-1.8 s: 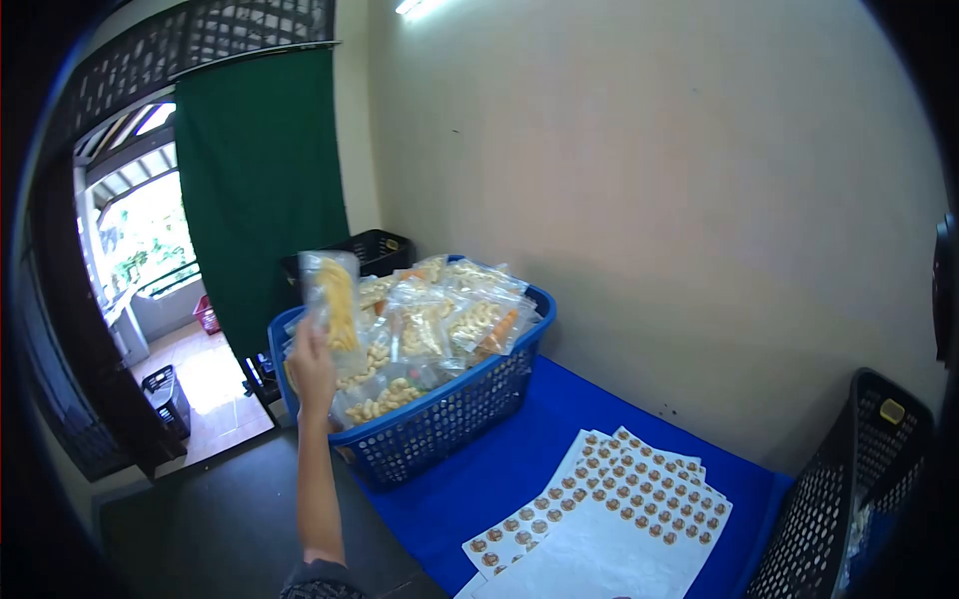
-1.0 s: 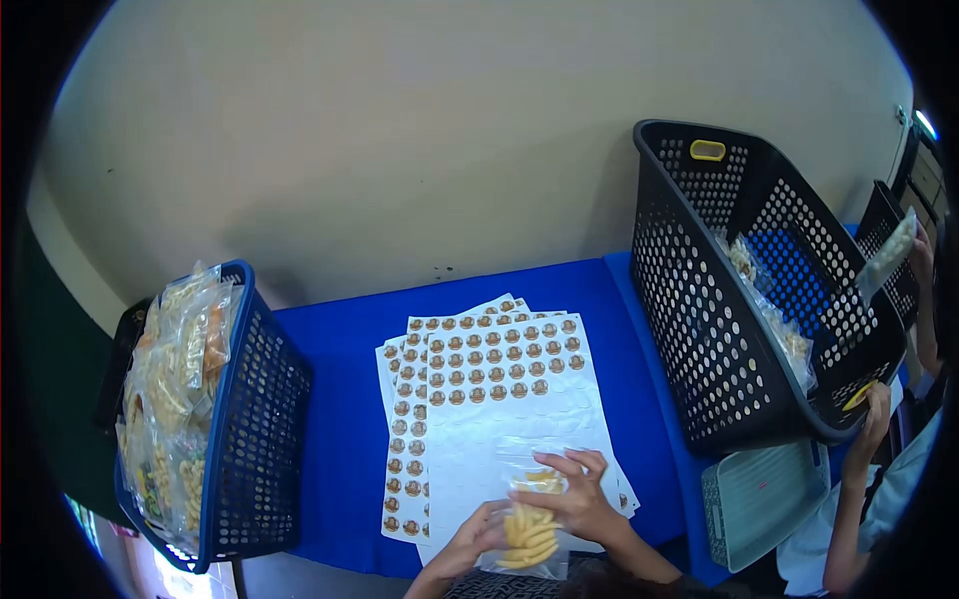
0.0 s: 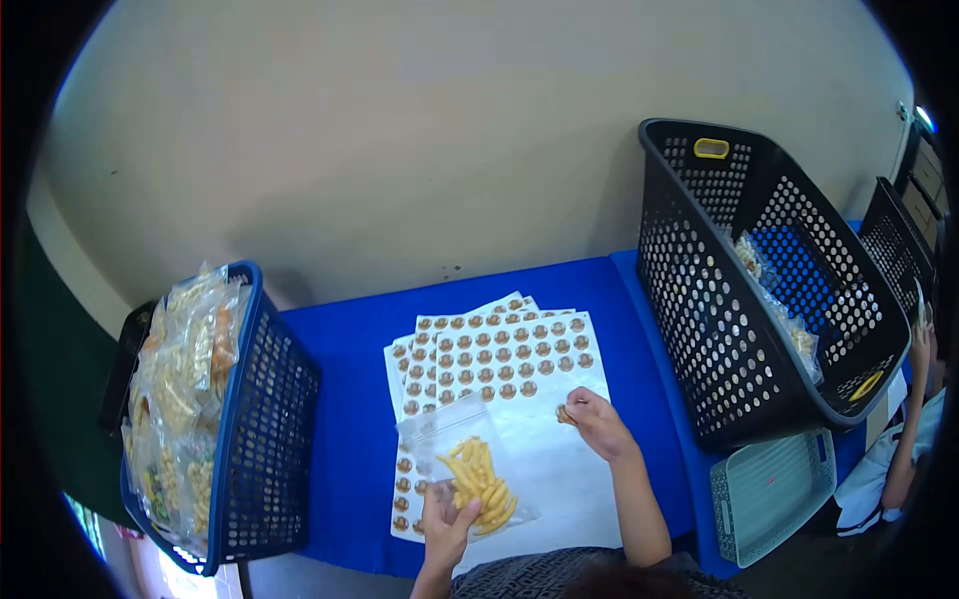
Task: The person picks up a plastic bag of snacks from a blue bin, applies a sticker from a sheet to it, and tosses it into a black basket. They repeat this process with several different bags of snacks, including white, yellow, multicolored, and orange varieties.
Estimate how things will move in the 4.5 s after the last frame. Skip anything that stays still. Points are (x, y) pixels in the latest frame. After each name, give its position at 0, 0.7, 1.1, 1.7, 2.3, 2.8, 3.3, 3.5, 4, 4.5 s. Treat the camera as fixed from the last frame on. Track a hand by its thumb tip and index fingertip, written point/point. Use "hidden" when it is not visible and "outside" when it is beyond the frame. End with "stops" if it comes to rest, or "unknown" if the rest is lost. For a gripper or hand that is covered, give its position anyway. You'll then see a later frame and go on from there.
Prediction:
clear bag of yellow stick snacks: (468, 470) (494, 498) (490, 501) (495, 495) (501, 501) (497, 494) (486, 499) (492, 503) (510, 507) (507, 528)
round brown logo sticker: (565, 415) (508, 515) (501, 520) (509, 511) (544, 503) (514, 513) (507, 510) (506, 517) (518, 520) hidden
left hand: (477, 502)/(454, 482) (513, 528)/(478, 490) (513, 527)/(476, 490) (521, 524)/(485, 488) (521, 526)/(488, 487) (521, 530)/(487, 490) (504, 526)/(477, 502) (498, 526)/(478, 503) (527, 536)/(506, 503) unknown
right hand: (566, 408)/(565, 409) (512, 522)/(513, 502) (508, 526)/(510, 504) (515, 514)/(525, 494) (551, 501)/(569, 486) (520, 515)/(541, 500) (513, 513)/(545, 488) (516, 519)/(552, 492) (519, 512)/(526, 516) unknown

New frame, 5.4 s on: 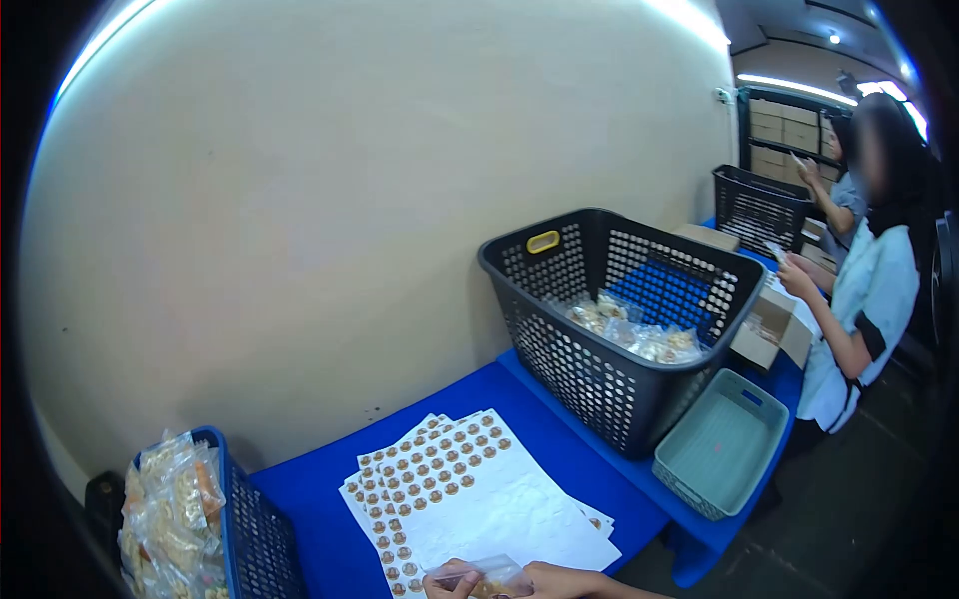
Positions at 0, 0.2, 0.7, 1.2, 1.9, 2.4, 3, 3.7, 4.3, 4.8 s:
clear bag of yellow stick snacks: (489, 583) (501, 598) outside outside outside outside outside outside outside (541, 557)
left hand: (475, 572)/(473, 566) (486, 583)/(485, 582) outside outside outside/(381, 593) outside outside outside outside (519, 558)/(522, 557)
right hand: outside outside outside outside outside outside outside outside outside (547, 580)/(536, 568)

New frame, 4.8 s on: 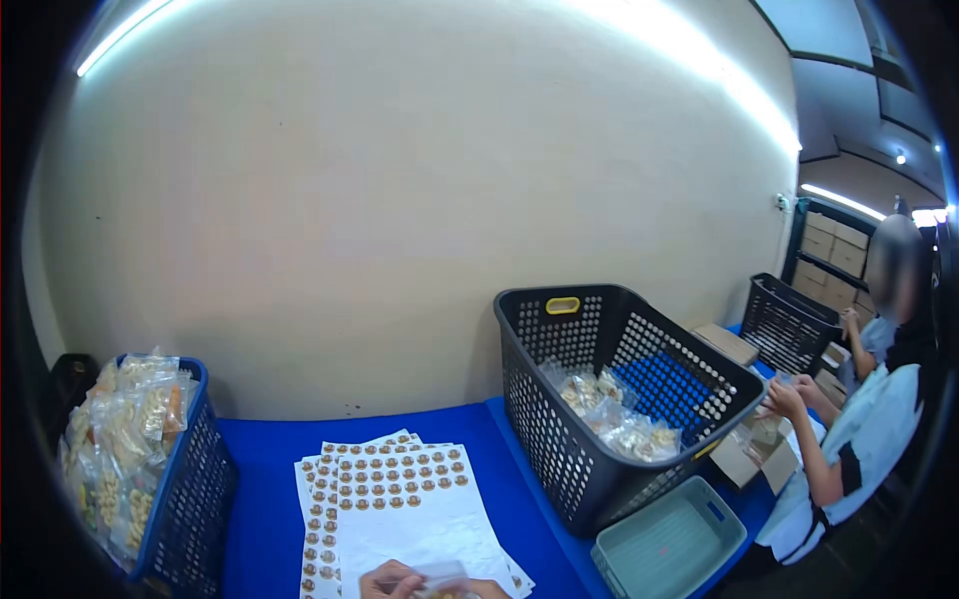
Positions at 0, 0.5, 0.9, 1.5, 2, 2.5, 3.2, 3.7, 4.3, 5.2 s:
clear bag of yellow stick snacks: (441, 587) (517, 581) (503, 571) (422, 598) (431, 573) (722, 471) hidden hidden hidden hidden
left hand: (419, 579)/(424, 580) (504, 575)/(499, 580) (496, 581)/(480, 566) (405, 582)/(410, 583) (424, 581)/(425, 579) (357, 555)/(356, 538) (297, 570)/(280, 557) unknown
right hand: outside/(433, 595) (525, 569)/(524, 572) (503, 572)/(500, 555) (432, 592)/(449, 554) (441, 594)/(444, 581) (706, 481)/(726, 464) (423, 595)/(411, 578) outside (349, 597)/(344, 584) (415, 497)/(417, 493)

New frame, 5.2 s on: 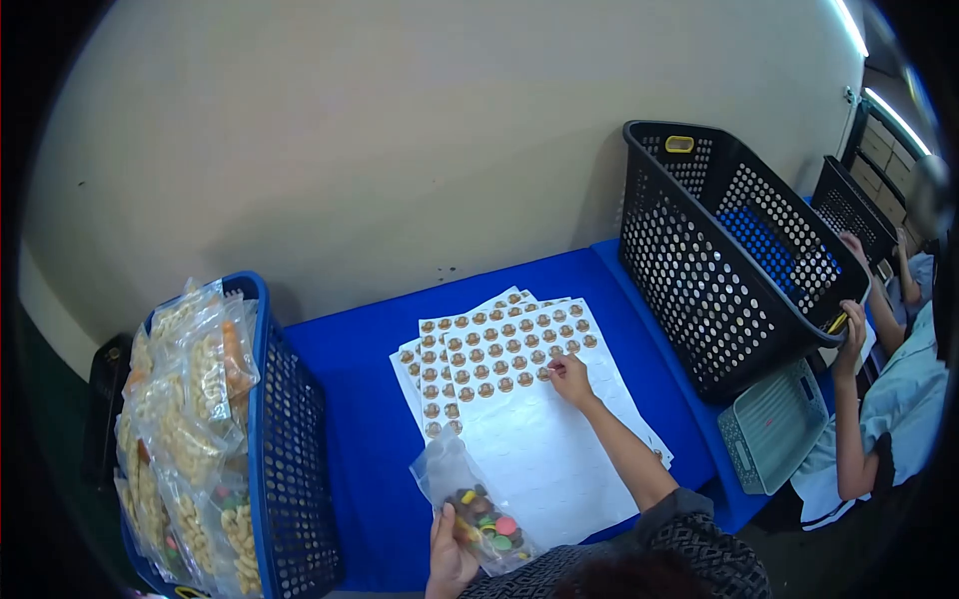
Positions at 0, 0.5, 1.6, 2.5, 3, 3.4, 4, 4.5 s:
clear bag of dark and multicolored candies: (472, 509) (356, 497) (452, 491) (506, 532) (495, 541) (492, 541) (558, 522) (661, 504)
round brown logo sticker: (544, 374) (543, 374) hidden (517, 557) (500, 560) (496, 548) hidden hidden
left hand: (442, 508)/(457, 494) (336, 505)/(340, 490) (434, 500)/(436, 480) (523, 563)/(488, 510) (510, 557)/(478, 513) (501, 549)/(473, 517) (542, 532)/(535, 519) (645, 519)/(638, 522)
right hand: (549, 372)/(551, 367) (546, 369)/(549, 366) (711, 417)/(684, 415) (554, 561)/(531, 515) (541, 561)/(517, 520) (518, 535)/(528, 490) (565, 532)/(582, 541) (724, 480)/(723, 471)

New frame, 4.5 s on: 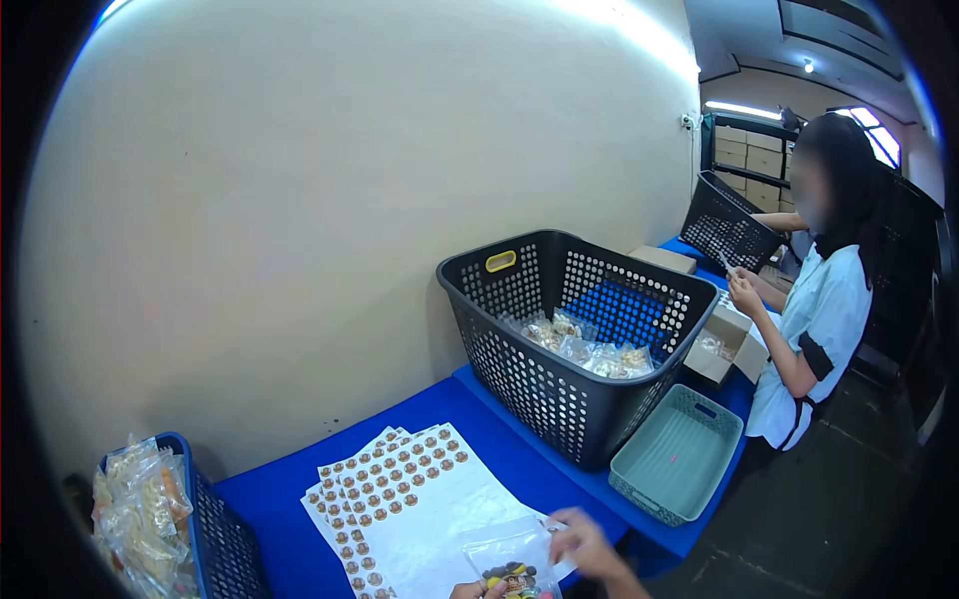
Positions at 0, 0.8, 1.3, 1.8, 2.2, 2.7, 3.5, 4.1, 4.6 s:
clear bag of dark and multicolored candies: (512, 568) (636, 466) (648, 452) (586, 521) (563, 577) (523, 583) (469, 576) (574, 521) (648, 478)
left hand: (500, 582)/(506, 586) (612, 498)/(607, 495) (627, 466)/(624, 472) (567, 525)/(564, 537) (546, 571)/(545, 575) (503, 577)/(508, 572) (428, 561)/(456, 553) (560, 532)/(553, 528) (629, 498)/(613, 493)
right hand: (561, 536)/(567, 529) (632, 495)/(624, 493) (641, 497)/(632, 489) (569, 559)/(576, 554) (557, 569)/(555, 566) (546, 574)/(546, 571) (500, 548)/(509, 535) (568, 528)/(573, 529) (662, 497)/(647, 485)

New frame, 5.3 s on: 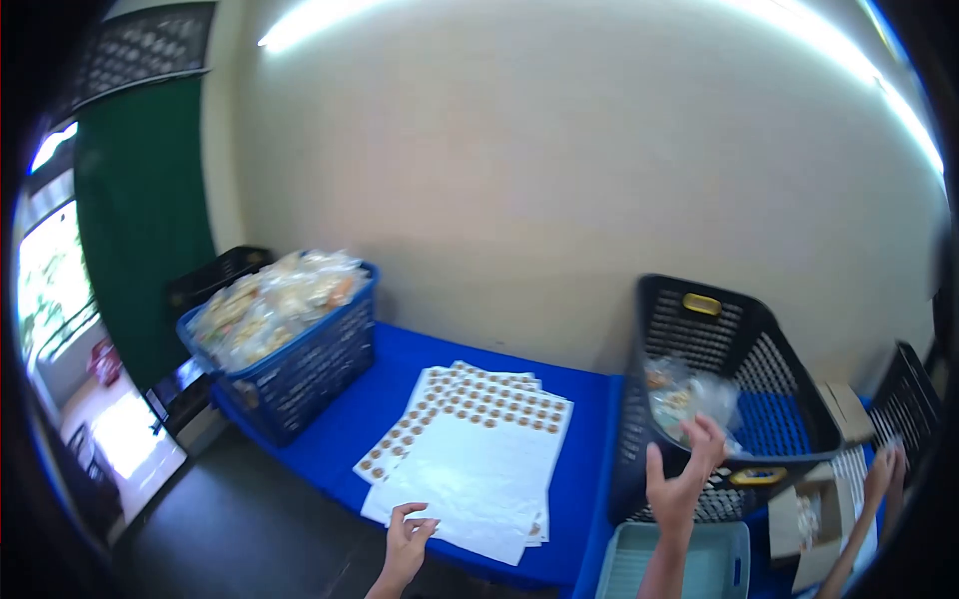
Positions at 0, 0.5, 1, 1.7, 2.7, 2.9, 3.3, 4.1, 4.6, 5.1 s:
clear bag of green, yellow and pink candies: hidden (205, 334) (205, 334) (189, 287) (395, 404) (383, 384) (406, 379) (421, 387) (438, 388) (431, 392)
round brown logo sticker: (490, 422) (490, 422) (490, 422) (490, 422) (490, 422) (490, 422) (490, 422) (489, 422) (462, 381) (417, 392)
left hand: (434, 524)/(421, 508) (306, 468)/(292, 454) unknown
right hand: (657, 455)/(685, 428) (418, 515)/(423, 491) unknown

